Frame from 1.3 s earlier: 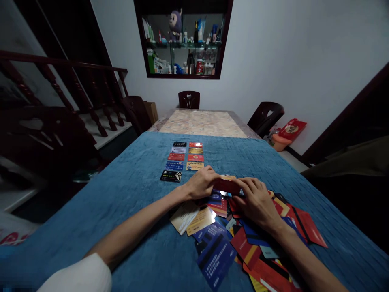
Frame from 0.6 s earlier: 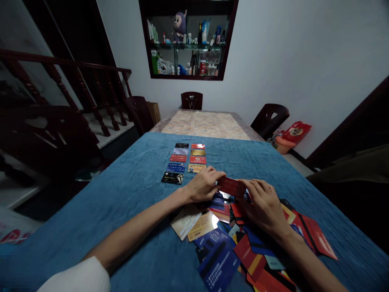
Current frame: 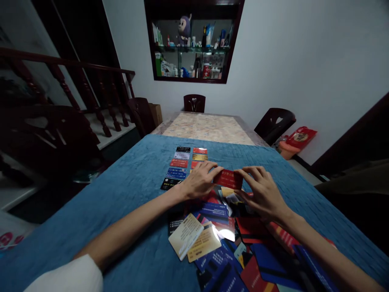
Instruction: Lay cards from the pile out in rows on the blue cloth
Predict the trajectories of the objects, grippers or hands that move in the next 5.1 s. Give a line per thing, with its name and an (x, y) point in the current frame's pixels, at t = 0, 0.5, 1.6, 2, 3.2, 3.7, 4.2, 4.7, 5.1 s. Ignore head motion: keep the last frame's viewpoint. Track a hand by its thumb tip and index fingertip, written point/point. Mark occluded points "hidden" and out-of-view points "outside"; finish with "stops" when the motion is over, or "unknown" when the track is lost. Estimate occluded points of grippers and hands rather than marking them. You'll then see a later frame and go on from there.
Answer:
red card with gold lettering: (229, 179) (212, 157) (201, 150) stops
left hand: (216, 182)/(224, 170) (203, 162)/(209, 152) (195, 152)/(194, 152) (195, 153)/(194, 153) (199, 158)/(204, 156) (204, 182)/(211, 176) (210, 206)/(216, 202) (208, 211)/(212, 209) (208, 210)/(212, 208)
right hand: (237, 186)/(233, 172) (219, 163)/(216, 152) (207, 153)/(204, 152) (207, 154)/(204, 153) (218, 158)/(213, 157) (223, 174)/(218, 172) (223, 207)/(217, 201) (221, 221)/(217, 211) (222, 222)/(217, 211)

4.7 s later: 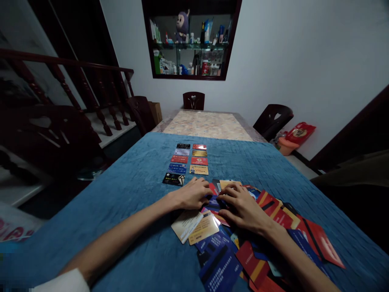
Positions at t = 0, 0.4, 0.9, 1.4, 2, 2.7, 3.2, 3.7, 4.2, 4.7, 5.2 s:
blue card with white lettering: (213, 201) (213, 202) (213, 199) (215, 198) (216, 192) (215, 190) (213, 187) (212, 184) (201, 174) (180, 165) (176, 167)
left hand: (207, 202)/(211, 200) (207, 201)/(211, 200) (209, 200)/(208, 201) (209, 203)/(208, 203) (203, 190)/(207, 196) (205, 188)/(211, 190) (202, 184)/(209, 184) (201, 183)/(210, 174) (190, 180)/(198, 165) (172, 167)/(179, 159) (169, 171)/(174, 165)
right hand: (219, 210)/(215, 202) (220, 211)/(215, 202) (221, 208)/(215, 203) (224, 202)/(218, 200) (229, 191)/(221, 190) (226, 192)/(220, 185) (224, 192)/(220, 181) (223, 188)/(220, 178) (210, 180)/(208, 167) (188, 170)/(187, 158) (183, 173)/(183, 165)

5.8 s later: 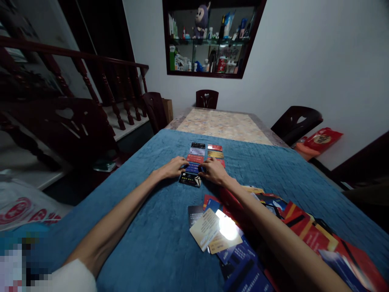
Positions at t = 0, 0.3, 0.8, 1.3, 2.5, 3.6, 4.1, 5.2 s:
red card with gold lettering: (239, 214) (239, 214) (239, 214) (239, 214) (239, 214) (243, 210) (241, 207) (238, 204)
left hand: (185, 170)/(189, 167) (184, 170)/(190, 167) (185, 170)/(190, 168) (184, 166)/(188, 167) (221, 203)/(222, 206) (229, 212)/(234, 211) (226, 202)/(230, 203) (221, 199)/(233, 197)
right hand: (198, 173)/(198, 168) (198, 174)/(199, 168) (197, 173)/(199, 169) (208, 172)/(207, 168) (246, 227)/(241, 213) (255, 216)/(247, 207) (253, 212)/(247, 211) (254, 205)/(245, 199)

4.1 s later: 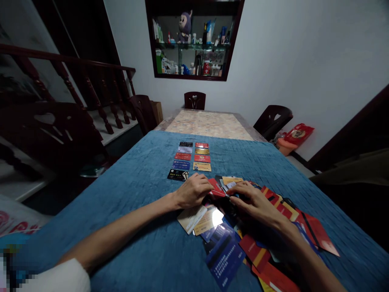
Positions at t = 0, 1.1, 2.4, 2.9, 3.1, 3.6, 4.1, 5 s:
red card with gold lettering: (221, 194) (219, 192) (216, 187) (217, 183) (217, 178) (212, 159) (205, 145) (202, 143)
left hand: (209, 192)/(213, 192) (205, 190)/(215, 188) (204, 184)/(212, 180) (206, 187)/(214, 175) (207, 186)/(215, 170) (204, 167)/(210, 155) (199, 150)/(201, 144) (197, 146)/(197, 145)
right hand: (230, 197)/(226, 198) (232, 192)/(225, 188) (227, 191)/(222, 179) (231, 188)/(223, 175) (230, 185)/(223, 172) (220, 167)/(216, 155) (213, 150)/(209, 143) (208, 147)/(206, 145)

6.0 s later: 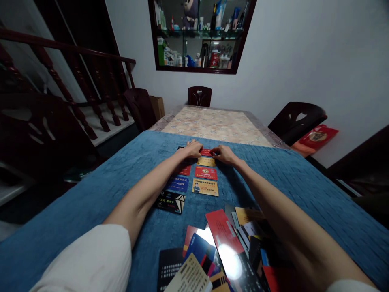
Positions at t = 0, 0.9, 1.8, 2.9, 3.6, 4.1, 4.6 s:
red card with black stripe: outside outside outside (278, 272) (273, 270) (275, 273) (273, 263)
left hand: (198, 155)/(200, 153) (207, 167)/(213, 163) (269, 275)/(276, 263) (265, 286)/(265, 271) (259, 286)/(261, 269) (257, 285)/(251, 273) (257, 260)/(250, 271)
right hand: (214, 156)/(210, 153) (231, 168)/(224, 166) (294, 244)/(275, 234) (292, 282)/(279, 266) (285, 290)/(271, 265) outside/(273, 270) (297, 278)/(278, 265)

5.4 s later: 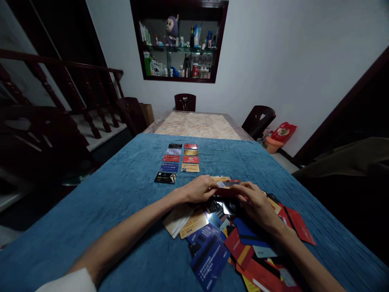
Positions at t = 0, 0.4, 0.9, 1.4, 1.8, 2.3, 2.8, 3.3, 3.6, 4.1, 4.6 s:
red card with black stripe: (225, 192) (225, 191) (224, 189) (221, 186) (221, 186) (217, 186) (211, 182) (200, 164) (195, 154) (192, 146) (191, 145)
left hand: (216, 190)/(219, 195) (213, 190)/(221, 191) (210, 186)/(215, 188) (208, 183)/(216, 182) (208, 185)/(217, 180) (205, 190)/(213, 181) (201, 187)/(206, 174) (192, 171)/(197, 160) (188, 160)/(192, 152) (186, 150)/(188, 147) (185, 147)/(186, 146)
right hand: (239, 193)/(229, 189) (235, 194)/(228, 187) (232, 193)/(228, 179) (233, 190)/(227, 176) (233, 189)/(228, 177) (229, 190)/(224, 179) (220, 186)/(216, 174) (209, 169)/(202, 158) (204, 158)/(198, 152) (199, 149)/(196, 148) (197, 147)/(195, 147)

